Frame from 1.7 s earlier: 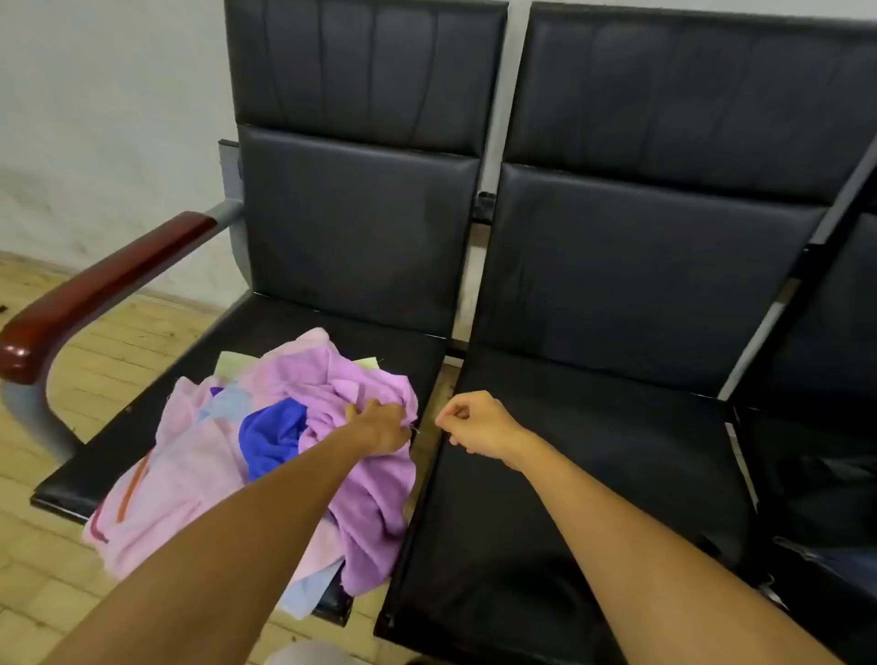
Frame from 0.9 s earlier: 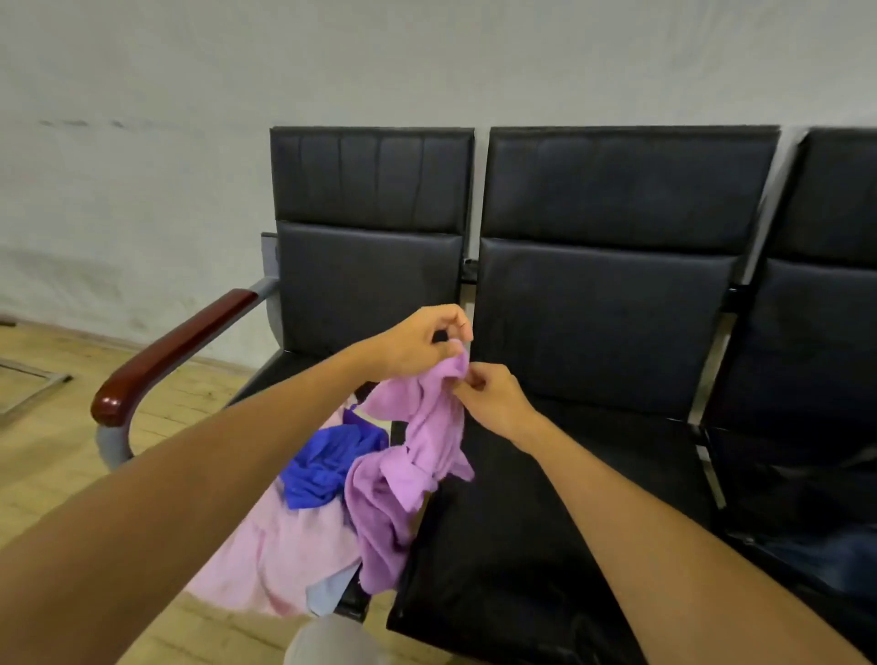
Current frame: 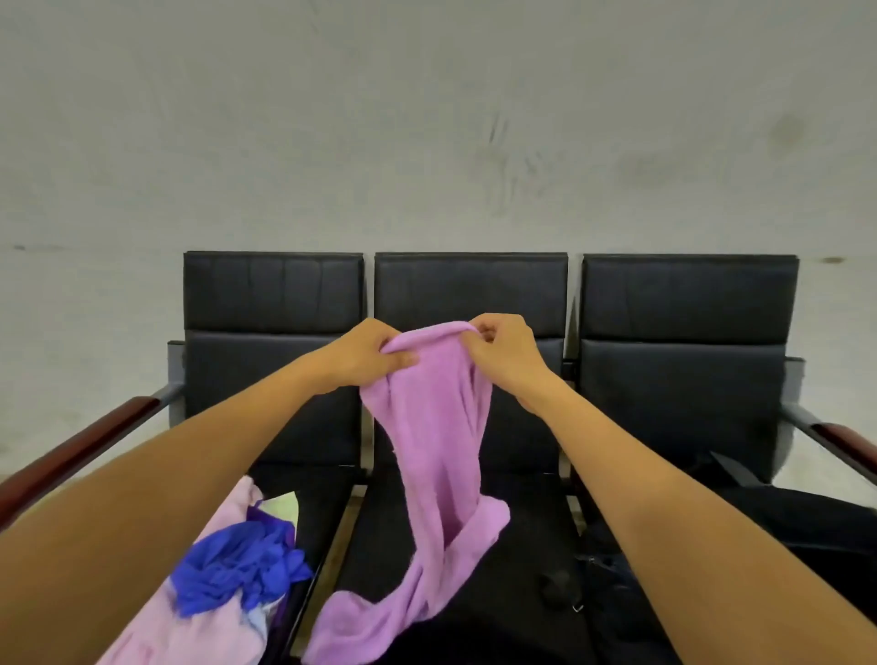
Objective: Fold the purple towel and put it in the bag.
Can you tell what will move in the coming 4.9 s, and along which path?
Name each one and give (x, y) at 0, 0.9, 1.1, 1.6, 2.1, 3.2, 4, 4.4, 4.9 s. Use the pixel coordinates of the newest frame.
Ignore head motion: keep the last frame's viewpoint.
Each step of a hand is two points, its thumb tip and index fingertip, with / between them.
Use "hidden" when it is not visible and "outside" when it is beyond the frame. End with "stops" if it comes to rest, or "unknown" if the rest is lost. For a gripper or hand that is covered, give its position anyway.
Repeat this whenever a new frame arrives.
light purple towel: (438, 480) (467, 494) (466, 492) (476, 529) (472, 528) (457, 497) (462, 519) (448, 526) (422, 550)
left hand: (416, 358)/(402, 370) (458, 389)/(465, 386) (470, 368)/(481, 379) (507, 412)/(498, 425) (500, 412)/(497, 415) (379, 391)/(404, 403) (385, 408)/(406, 425) (378, 412)/(392, 427) (334, 443)/(330, 431)
right hand: (470, 333)/(458, 339) (479, 344)/(466, 361) (497, 374)/(488, 376) (497, 434)/(496, 413) (498, 424)/(498, 409) (543, 416)/(530, 412) (570, 422)/(547, 436) (563, 420)/(575, 431) (545, 433)/(571, 447)

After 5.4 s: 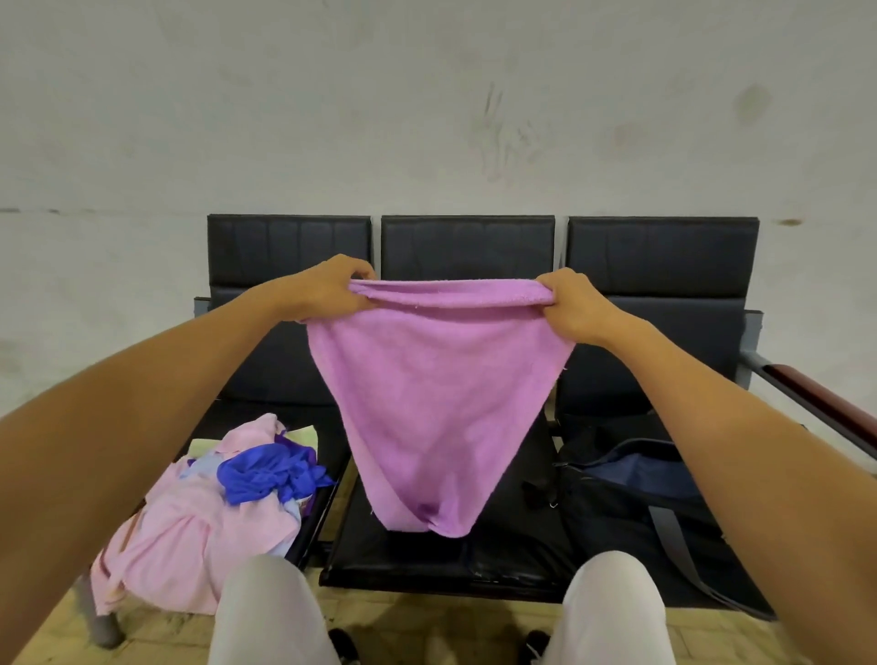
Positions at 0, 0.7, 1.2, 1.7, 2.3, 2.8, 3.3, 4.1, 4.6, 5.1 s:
light purple towel: (438, 391) (441, 428) (441, 302) (436, 365) (437, 507) (431, 505) (433, 501) (441, 495) (441, 499) (442, 468)
left hand: (381, 301)/(376, 304) (364, 352)/(358, 338) (358, 240)/(357, 238) (393, 343)/(372, 346) (393, 475)/(372, 494) (389, 464)/(367, 483) (396, 465)/(380, 474) (388, 420)/(386, 424) (385, 448)/(388, 448) (381, 428)/(382, 424)
right hand: (553, 302)/(542, 315) (514, 354)/(512, 343) (533, 231)/(526, 233) (499, 350)/(508, 343) (498, 495)/(517, 503) (502, 482)/(504, 485) (500, 462)/(516, 476) (498, 432)/(499, 434) (493, 452)/(493, 453) (502, 420)/(504, 421)

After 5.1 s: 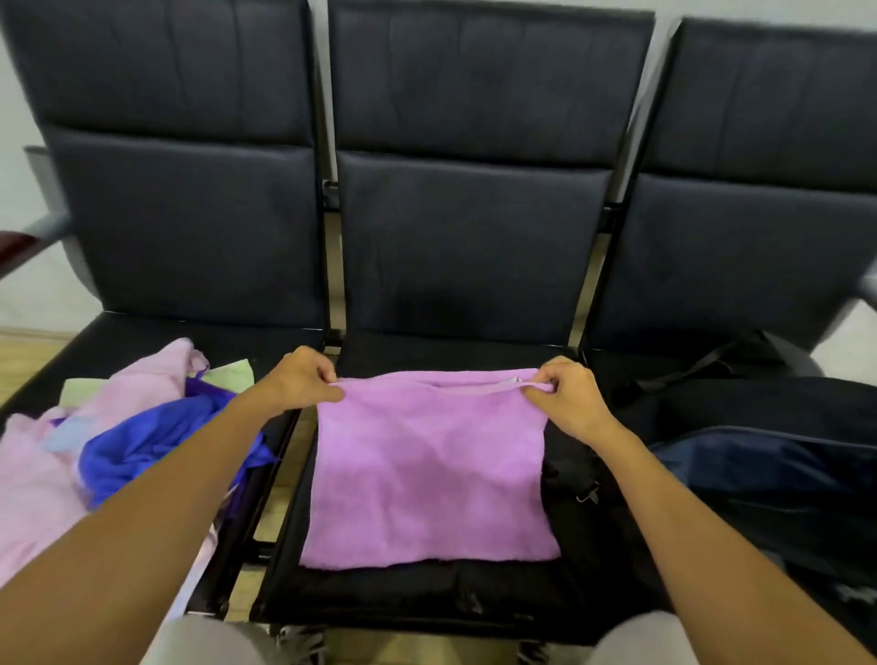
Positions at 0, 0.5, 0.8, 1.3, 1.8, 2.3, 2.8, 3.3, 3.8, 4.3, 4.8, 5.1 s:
light purple towel: (430, 469) (461, 409) (464, 390) (466, 446) (466, 417) (471, 466) (462, 462) (456, 425) (446, 431) (470, 471) (479, 569) (481, 539)
left hand: (335, 399)/(335, 399) (312, 309)/(314, 313) (281, 240)/(282, 241) (267, 256)/(278, 254) (263, 253)/(271, 252) (270, 280)/(286, 285) (258, 280)/(268, 278) (238, 259)/(226, 238) (208, 240)/(223, 240) (309, 251)/(336, 232) (487, 376)/(525, 314) (494, 311)/(503, 290)
right hand: (527, 391)/(530, 396) (626, 308)/(621, 311) (678, 268)/(673, 257) (698, 256)/(688, 242) (690, 269)/(683, 254) (704, 285)/(692, 274) (701, 307)/(687, 293) (705, 296)/(713, 280) (686, 289)/(660, 310) (656, 249)/(613, 267) (521, 308)/(485, 289) (525, 303)/(475, 299)

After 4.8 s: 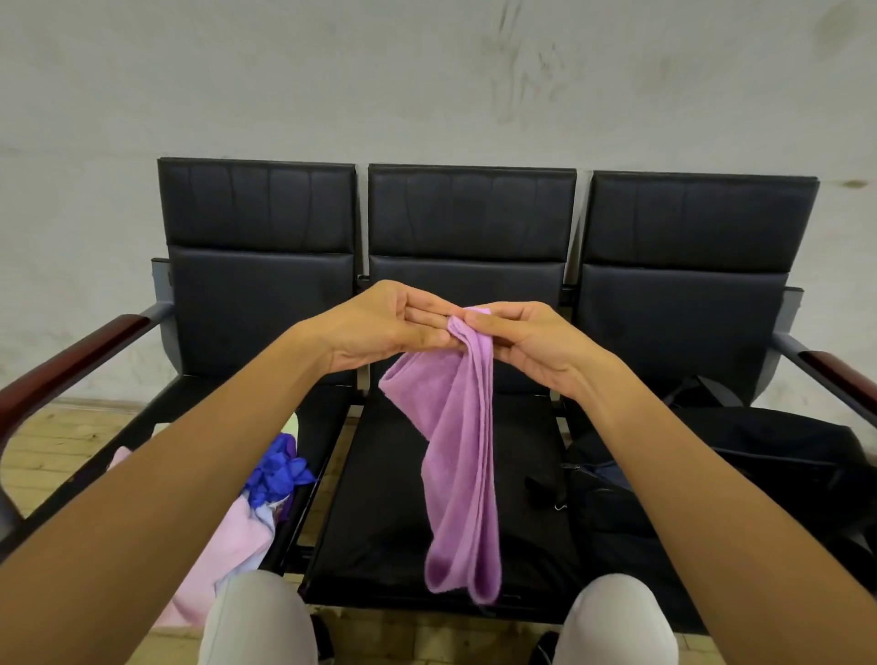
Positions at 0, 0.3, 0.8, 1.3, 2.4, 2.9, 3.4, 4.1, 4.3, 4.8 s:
light purple towel: (455, 439) (456, 428) (455, 444) (457, 414) (437, 419) (482, 423) (439, 429) (450, 392) (444, 403) (437, 401)
left hand: (451, 339)/(469, 321) (456, 320)/(461, 313) (457, 337)/(451, 345) (419, 347)/(418, 338) (397, 275)/(409, 276) (404, 329)/(452, 357) (405, 368)/(416, 366) (398, 388)/(408, 380) (386, 364)/(405, 352) (379, 341)/(391, 316)
right hand: (468, 319)/(455, 315) (469, 317)/(450, 318) (465, 335)/(454, 324) (503, 321)/(495, 311) (470, 384)/(458, 368) (503, 328)/(494, 337) (491, 364)/(479, 365) (502, 386)/(487, 385) (509, 371)/(503, 369) (508, 356)/(497, 341)

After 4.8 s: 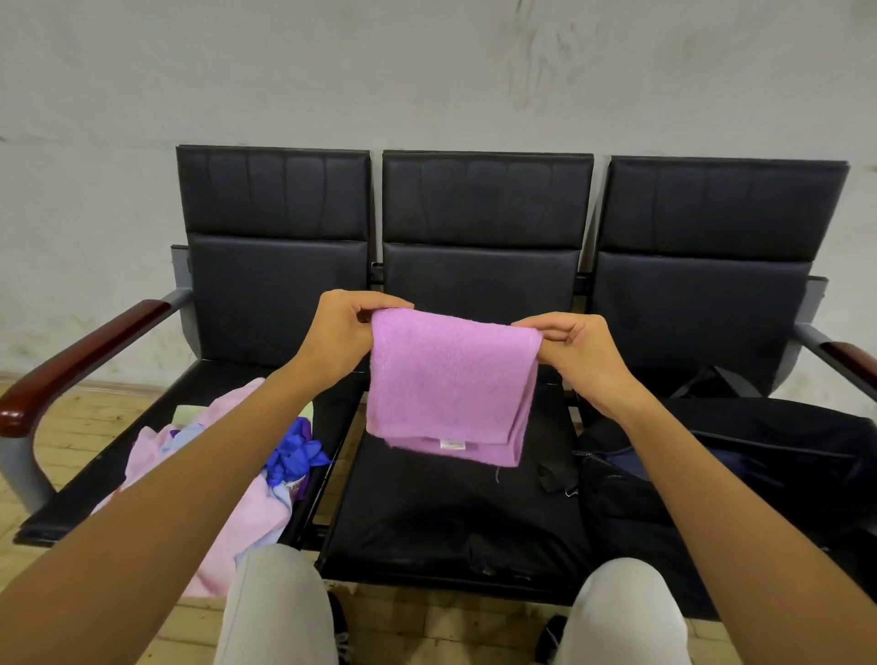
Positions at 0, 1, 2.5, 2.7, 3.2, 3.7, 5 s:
light purple towel: (451, 384) (453, 353) (535, 407) (580, 424) (695, 454) (704, 490) (715, 483)
left hand: (395, 324)/(406, 300) (388, 305)/(405, 313) (524, 358)/(517, 361) (567, 376)/(555, 380) (676, 448)/(667, 417) (689, 485)/(675, 467) (697, 516)/(680, 477)
right hand: (522, 340)/(512, 325) (532, 295)/(518, 281) (588, 382)/(560, 389) (625, 407)/(614, 403) (729, 419)/(719, 423) (734, 501)/(738, 499) (754, 519)/(747, 502)

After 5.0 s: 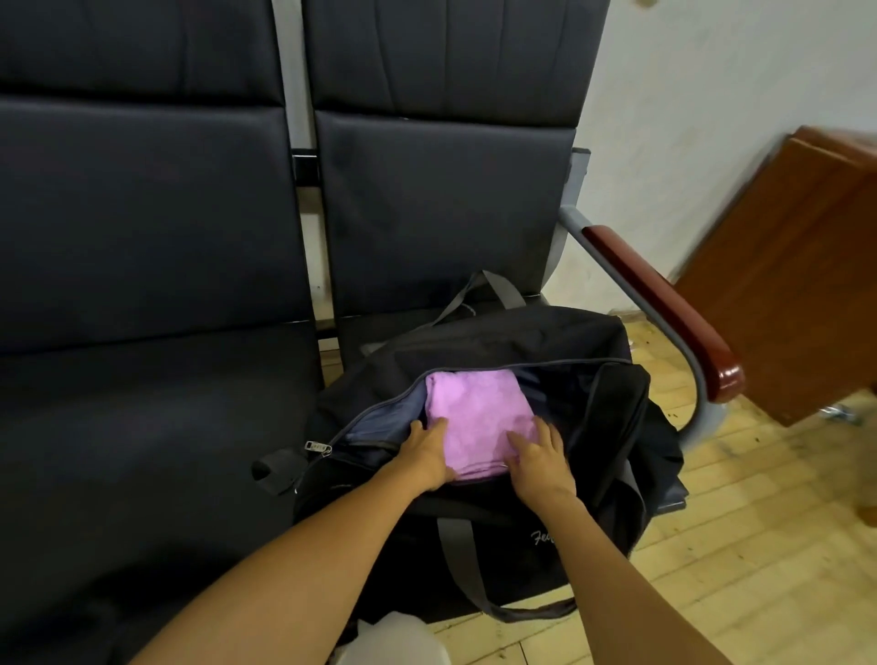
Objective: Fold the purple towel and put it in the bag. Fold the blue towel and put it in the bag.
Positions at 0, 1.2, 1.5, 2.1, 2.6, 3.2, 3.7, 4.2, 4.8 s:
light purple towel: (478, 420) (462, 430) stops
left hand: (454, 473)/(442, 423) outside outside outside outside outside outside outside outside
right hand: (513, 455)/(509, 431) outside outside outside outside (74, 490)/(105, 489) (166, 471)/(173, 469) (196, 456)/(191, 468) (157, 404)/(160, 394)

